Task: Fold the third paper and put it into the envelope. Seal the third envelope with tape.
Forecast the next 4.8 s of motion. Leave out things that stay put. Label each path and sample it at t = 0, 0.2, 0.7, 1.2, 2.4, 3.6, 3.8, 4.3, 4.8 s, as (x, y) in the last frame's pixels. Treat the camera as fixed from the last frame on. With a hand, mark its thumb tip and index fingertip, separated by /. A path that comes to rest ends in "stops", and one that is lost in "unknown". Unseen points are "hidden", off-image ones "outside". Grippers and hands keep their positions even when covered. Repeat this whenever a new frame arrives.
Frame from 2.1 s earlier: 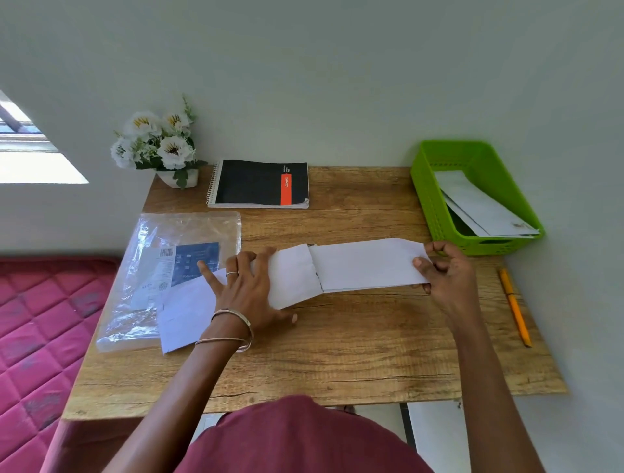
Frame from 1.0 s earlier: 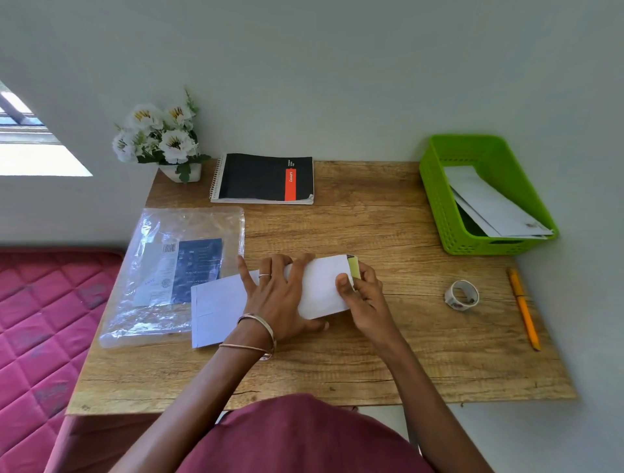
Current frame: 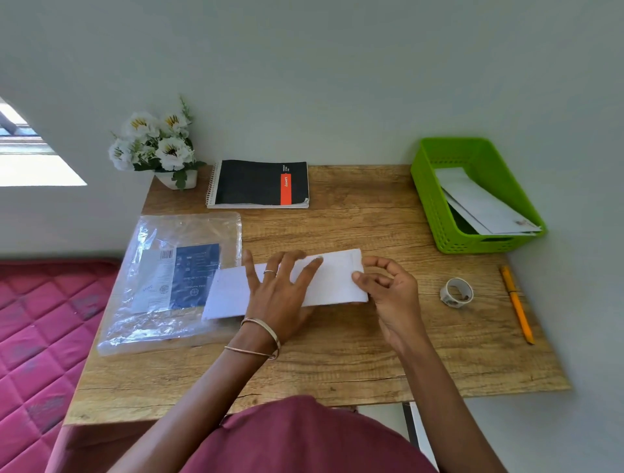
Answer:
white envelope: (286, 285) (288, 269) (307, 239) (306, 251) (332, 280) stops
roll of patterned tape: (456, 293) (456, 293) (456, 293) (456, 293) (456, 293) (420, 288) (405, 292) (396, 290) (386, 279)
left hand: (314, 309)/(315, 260) (299, 274)/(301, 269) (280, 235)/(279, 232) (255, 247)/(221, 242) (268, 289)/(272, 268) (404, 313)/(405, 301) (396, 306)/(397, 296) (384, 305)/(386, 294) (373, 288)/(376, 280)
right hand: (354, 273)/(362, 262) (374, 273)/(365, 261) (380, 264)/(375, 257) (369, 290)/(370, 274) (384, 280)/(399, 265) (414, 310)/(421, 293) (397, 316)/(402, 300) (400, 297)/(399, 291) (383, 297)/(383, 286)

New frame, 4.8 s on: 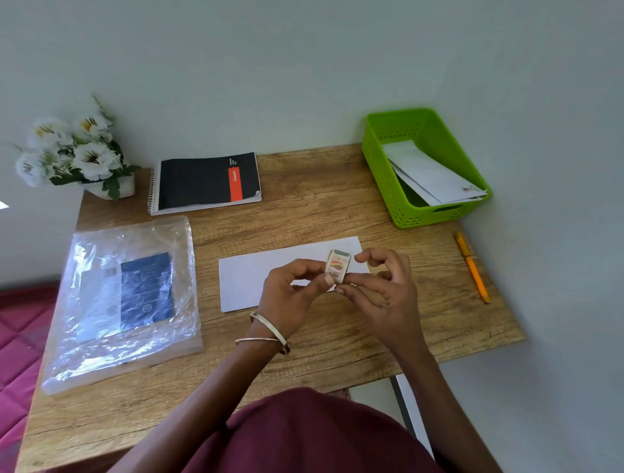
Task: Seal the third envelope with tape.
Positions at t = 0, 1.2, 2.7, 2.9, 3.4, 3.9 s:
roll of patterned tape: (337, 267) (330, 271) (339, 282) (358, 279) (398, 254) (405, 253)
stamp-like piece of tape: hidden hidden (379, 256) (408, 248) (458, 246) (428, 234)
left hand: (329, 277)/(331, 268) (321, 270)/(330, 261) (333, 281)/(338, 276) (355, 282)/(355, 275) (397, 267)/(395, 260) (371, 241)/(377, 238)
right hand: (338, 284)/(338, 273) (349, 269)/(347, 252) (391, 254)/(384, 260) (420, 251)/(418, 255) (466, 254)/(464, 249) (443, 236)/(435, 237)

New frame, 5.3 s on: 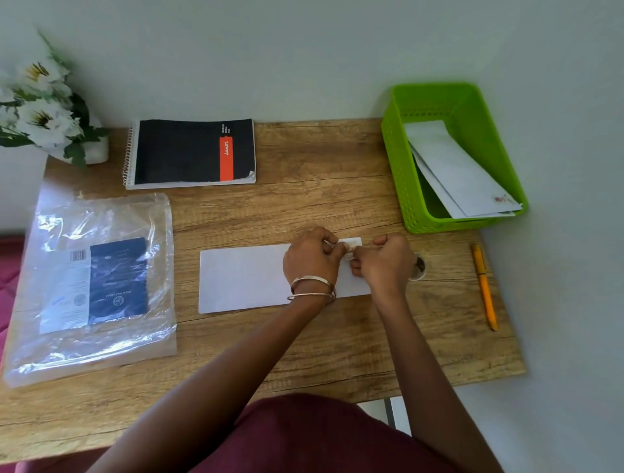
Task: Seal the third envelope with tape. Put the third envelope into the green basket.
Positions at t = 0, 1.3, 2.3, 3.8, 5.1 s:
white envelope: (283, 275) (283, 275) (283, 275) (296, 229) (476, 170)
stamp-like piece of tape: (350, 248) (349, 248) (352, 253) (382, 259) hidden
left hand: (345, 242)/(337, 241) (347, 240)/(337, 240) (331, 242)/(329, 240) (197, 179)/(208, 175) (369, 187)/(377, 182)
right hand: (350, 249)/(369, 241) (361, 277)/(360, 251) (366, 287)/(351, 263) (380, 250)/(392, 256) (519, 198)/(521, 193)

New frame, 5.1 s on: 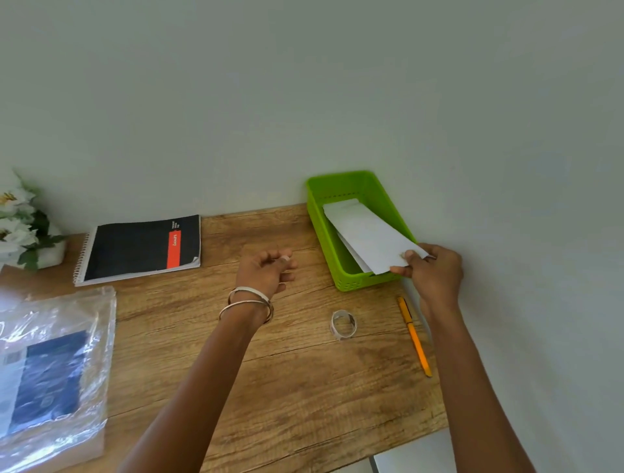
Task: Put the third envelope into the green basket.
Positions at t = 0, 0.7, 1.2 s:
left hand: (286, 257)/(291, 252) (340, 347)/(331, 299) (375, 339)/(360, 311)
right hand: (408, 251)/(408, 247) (411, 291)/(421, 288) (413, 344)/(416, 343)

